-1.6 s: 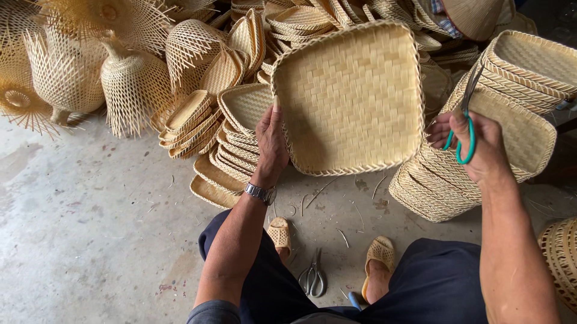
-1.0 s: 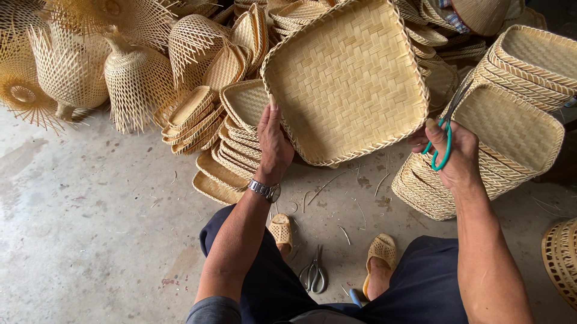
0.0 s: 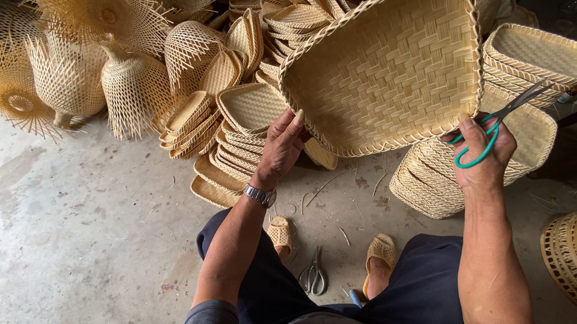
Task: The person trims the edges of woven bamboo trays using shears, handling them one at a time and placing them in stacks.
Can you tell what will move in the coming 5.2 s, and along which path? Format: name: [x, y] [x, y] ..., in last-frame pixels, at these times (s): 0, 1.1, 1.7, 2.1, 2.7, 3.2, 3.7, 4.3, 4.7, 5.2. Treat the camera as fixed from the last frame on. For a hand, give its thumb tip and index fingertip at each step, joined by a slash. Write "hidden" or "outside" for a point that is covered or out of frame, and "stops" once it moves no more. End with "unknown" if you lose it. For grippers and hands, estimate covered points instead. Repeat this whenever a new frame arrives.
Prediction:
green-handled shears: [495, 120] [486, 122] [484, 124] [486, 124] [447, 130] [462, 127] [464, 128] [428, 90] [430, 90] [456, 128]
square woven bamboo tray: [383, 74] [383, 87] [384, 92] [382, 92] [364, 79] [368, 80] [368, 83] [367, 105] [375, 106] [370, 84]
left hand: [298, 117]/[309, 105] [336, 137]/[312, 97] [355, 167]/[362, 151] [349, 154]/[351, 138] [279, 110]/[288, 105] [279, 111]/[289, 103] [286, 113]/[294, 106] [308, 127]/[319, 118] [311, 128]/[322, 121] [280, 112]/[293, 108]
right hand: [466, 118]/[463, 116] [461, 122]/[458, 123] [461, 120]/[458, 124] [470, 117]/[460, 123] [435, 130]/[430, 134] [447, 125]/[442, 128] [444, 125]/[443, 130] [405, 101]/[438, 109] [411, 101]/[440, 112] [437, 130]/[446, 144]

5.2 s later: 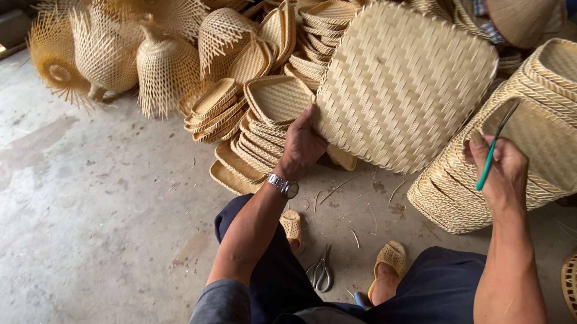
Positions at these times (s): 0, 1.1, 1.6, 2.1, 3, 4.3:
green-handled shears: [494, 142] [479, 145] [512, 154] [522, 175] outside [396, 220]
square woven bamboo tray: [405, 87] [387, 82] [415, 102] [452, 126] [528, 145] [528, 145]
left hand: [310, 106]/[323, 104] [350, 115]/[357, 104] [370, 163]/[390, 151] [391, 175]/[415, 160] [354, 170]/[366, 149] [333, 159]/[319, 160]
right hand: [473, 142]/[480, 157] [458, 142]/[458, 142] [487, 149]/[502, 162] [514, 181]/[520, 187] [570, 203]/outside [389, 228]/[408, 222]

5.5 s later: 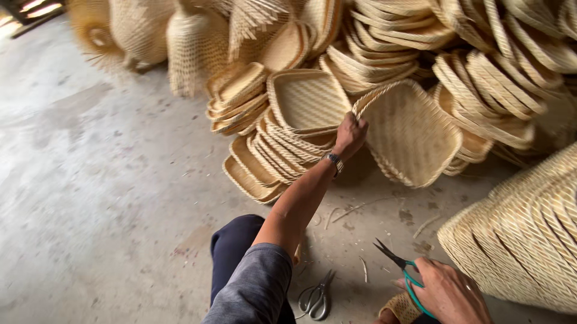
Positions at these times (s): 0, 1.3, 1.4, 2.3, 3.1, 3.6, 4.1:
green-handled shears: [404, 266] [509, 222] [517, 222] [543, 238] [465, 209] [462, 207] [482, 207]
square woven bamboo tray with darker flecks: [408, 133] [472, 196] [473, 188] [464, 226] [417, 259] [407, 254] [410, 258]
left hand: [362, 119]/[354, 120] [328, 138]/[340, 123] [333, 140]/[344, 126] [359, 154]/[367, 148] [361, 180]/[377, 155] stops
right hand: [403, 280]/[422, 273] [491, 215]/[482, 206] [495, 217]/[487, 207] [506, 225]/[513, 242] [447, 229]/[500, 229] [447, 229]/[496, 231] [453, 225]/[499, 225]

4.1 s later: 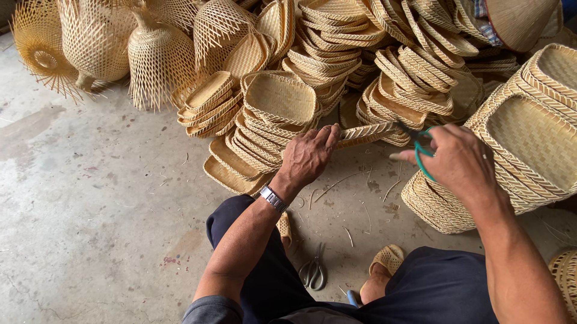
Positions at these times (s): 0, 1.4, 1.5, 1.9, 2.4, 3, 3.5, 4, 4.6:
green-handled shears: [417, 140] [462, 150] [465, 154] [445, 173] [471, 152] [503, 153] [519, 142] [526, 138] [521, 135]
square woven bamboo tray with darker flecks: [365, 135] [360, 139] [367, 136] [384, 127] [392, 125] [404, 156] [420, 161] [426, 162] [424, 165]
left hand: [327, 141]/[333, 122] [317, 131]/[320, 119] [315, 129]/[318, 117] [314, 123]/[319, 114] [321, 128]/[329, 122] [330, 135]/[321, 102] [333, 141]/[339, 123] [334, 142]/[339, 124] [326, 130]/[338, 131]
right hand: [402, 159]/[431, 151] [436, 146]/[457, 152] [443, 149]/[453, 163] [433, 165]/[426, 159] [448, 158]/[450, 158] [476, 165]/[480, 168] [490, 158]/[490, 155] [495, 153]/[497, 153] [499, 146]/[497, 148]

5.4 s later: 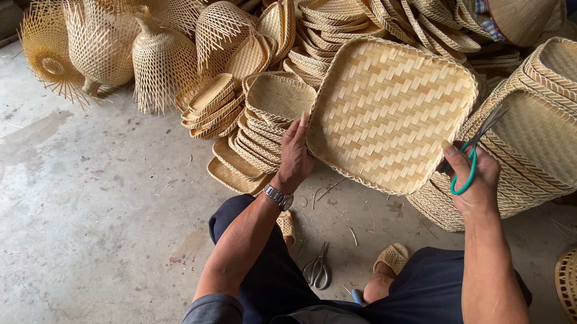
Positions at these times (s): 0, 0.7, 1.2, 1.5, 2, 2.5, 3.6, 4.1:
green-handled shears: [472, 147] [486, 140] [493, 137] [488, 152] [490, 159] [448, 168] [370, 148] [371, 148]
square woven bamboo tray with darker flecks: [391, 115] [397, 124] [396, 121] [377, 120] [376, 119] [373, 114] [369, 113] [358, 113]
left hand: [303, 118]/[314, 114] [326, 132]/[318, 110] [364, 171]/[377, 157] [334, 140]/[338, 130] [307, 124]/[314, 115] [306, 122]/[313, 113] [314, 125]/[321, 115] [317, 128]/[321, 118]
right hand: [450, 149]/[449, 150] [457, 145]/[457, 145] [476, 136]/[468, 147] [470, 148]/[461, 152] [470, 156]/[465, 162] [424, 166]/[438, 171] [359, 161]/[386, 162] [365, 156]/[385, 164]

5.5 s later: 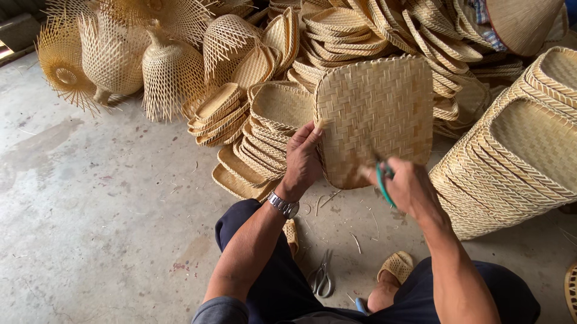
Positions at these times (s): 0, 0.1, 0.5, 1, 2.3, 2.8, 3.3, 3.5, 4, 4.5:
green-handled shears: [381, 173] [374, 170] [370, 184] [436, 152] outside outside [512, 195] [432, 184] [464, 146] [487, 150]
square woven bamboo tray with darker flecks: [374, 121] [379, 121] [374, 122] [351, 118] [551, 131] [549, 138] [546, 130] stops
square woven bamboo tray: [283, 106] [283, 106] [283, 106] [283, 106] [283, 106] [282, 102] [284, 107] [292, 108] [403, 94] [416, 101]
left hand: [319, 129]/[326, 119] [320, 129]/[326, 119] [319, 131]/[325, 120] [345, 162]/[356, 148] [355, 172]/[365, 156] [287, 139]/[286, 124] [277, 133]/[277, 136] [294, 129]/[295, 131] [366, 172]/[380, 160] [314, 97]/[332, 89]
right hand: [364, 178]/[382, 186] [362, 182]/[380, 188] [361, 183]/[378, 190] [416, 150]/[417, 159] outside outside [499, 178]/[506, 187] [424, 186]/[439, 190] [449, 141]/[447, 156] [465, 145]/[465, 155]

